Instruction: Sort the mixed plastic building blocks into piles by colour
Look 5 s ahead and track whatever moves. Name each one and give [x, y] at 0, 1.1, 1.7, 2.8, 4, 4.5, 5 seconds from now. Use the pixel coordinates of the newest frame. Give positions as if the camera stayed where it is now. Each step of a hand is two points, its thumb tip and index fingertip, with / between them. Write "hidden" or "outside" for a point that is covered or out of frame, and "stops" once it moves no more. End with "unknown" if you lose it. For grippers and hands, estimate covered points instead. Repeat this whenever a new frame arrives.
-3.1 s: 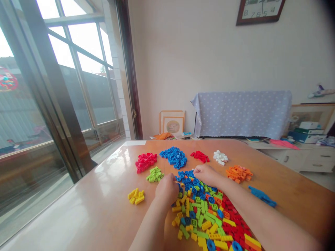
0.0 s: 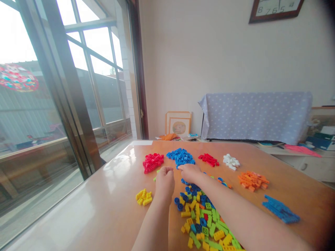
left hand: [171, 173]/[173, 171] [194, 196]/[196, 193] [196, 192]/[197, 190] [196, 188]/[196, 187] [190, 185]/[191, 184] [205, 193]/[204, 183] [202, 191]/[203, 183]

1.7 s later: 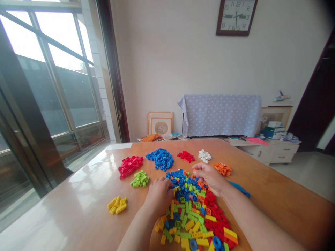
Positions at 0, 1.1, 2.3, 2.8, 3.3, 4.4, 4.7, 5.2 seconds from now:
left hand: [171, 190]/[172, 188] [171, 187]/[171, 186] [165, 184]/[167, 183] [179, 190]/[179, 180] [177, 188]/[178, 181] [176, 188]/[179, 187] stops
right hand: [194, 172]/[194, 169] [219, 169]/[218, 166] [211, 168]/[208, 165] [189, 187]/[180, 178] [190, 190]/[184, 188] [198, 178]/[192, 173] [200, 176]/[195, 175] [203, 177]/[202, 179]

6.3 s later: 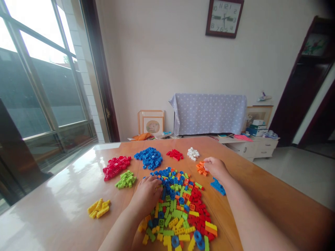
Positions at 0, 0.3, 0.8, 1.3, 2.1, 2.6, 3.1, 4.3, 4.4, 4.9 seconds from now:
long lime green brick: [198, 185] [198, 185] [198, 185] [198, 185] [196, 186] [191, 180] [172, 181] hidden hidden hidden
left hand: [161, 187]/[164, 185] [161, 188]/[163, 184] [161, 188]/[164, 185] [162, 188]/[164, 187] [164, 191]/[166, 186] [166, 191]/[168, 187] [171, 187]/[171, 185] [141, 189]/[143, 191] [140, 189]/[141, 191] [148, 184]/[149, 186]
right hand: [205, 165]/[203, 162] [203, 170]/[202, 169] [205, 171]/[203, 171] [198, 174]/[197, 175] [199, 186]/[199, 186] [195, 183]/[192, 182] [175, 183]/[174, 181] [178, 178]/[177, 179] [179, 176]/[178, 176] [194, 167]/[191, 166]

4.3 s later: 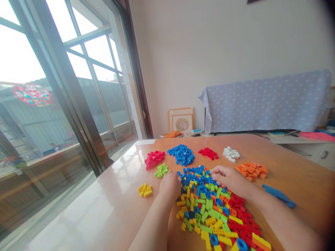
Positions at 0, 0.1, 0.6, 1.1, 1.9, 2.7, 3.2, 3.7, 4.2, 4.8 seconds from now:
small lime green brick: hidden hidden hidden hidden [218, 176] [205, 173] hidden hidden hidden hidden
left hand: [176, 180]/[178, 182] [175, 180]/[176, 182] [182, 177]/[184, 179] [192, 181]/[192, 182] [195, 181]/[196, 182] [208, 180]/[204, 180] [172, 175]/[174, 176] [167, 175]/[167, 175] [171, 173]/[169, 175] [202, 182]/[203, 178]
right hand: [214, 176]/[212, 177] [215, 174]/[213, 174] [234, 168]/[229, 166] [225, 175]/[227, 180] [221, 180]/[220, 178] unknown

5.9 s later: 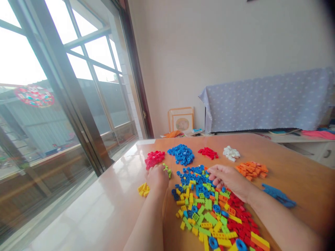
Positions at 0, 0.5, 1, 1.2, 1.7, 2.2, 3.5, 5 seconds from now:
left hand: [165, 171]/[165, 171] [181, 173]/[183, 174] [193, 189]/[198, 186] [194, 192]/[199, 189] [195, 195]/[200, 198] [197, 196]/[200, 198] [194, 187]/[198, 185] [188, 185]/[193, 182]
right hand: [210, 169]/[210, 175] [218, 166]/[221, 172] [222, 189]/[221, 189] [219, 197]/[216, 196] [218, 199]/[212, 196] [211, 205]/[211, 198] [214, 196]/[217, 194] [206, 187]/[208, 186]

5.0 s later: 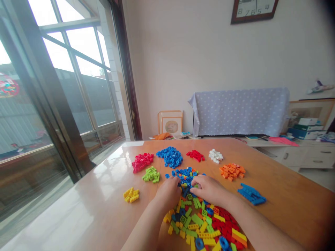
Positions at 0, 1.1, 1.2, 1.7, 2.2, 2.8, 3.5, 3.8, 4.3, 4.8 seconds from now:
small blue brick: hidden [184, 172] [183, 170] [178, 158] hidden hidden hidden hidden hidden hidden
left hand: [177, 188]/[181, 185] [175, 187]/[178, 186] [175, 187]/[177, 185] [174, 186]/[176, 184] [174, 187]/[176, 185] [166, 178]/[167, 173] [171, 178]/[174, 173] [171, 178]/[174, 174] [168, 177]/[172, 171] [168, 176]/[172, 172]
right hand: [194, 189]/[195, 188] [186, 178]/[185, 173] [184, 174]/[183, 170] [180, 161]/[179, 155] [181, 158]/[180, 154] [200, 171]/[198, 168] [236, 168]/[232, 164] [225, 185]/[223, 185] [215, 187]/[213, 187] outside/[182, 207]

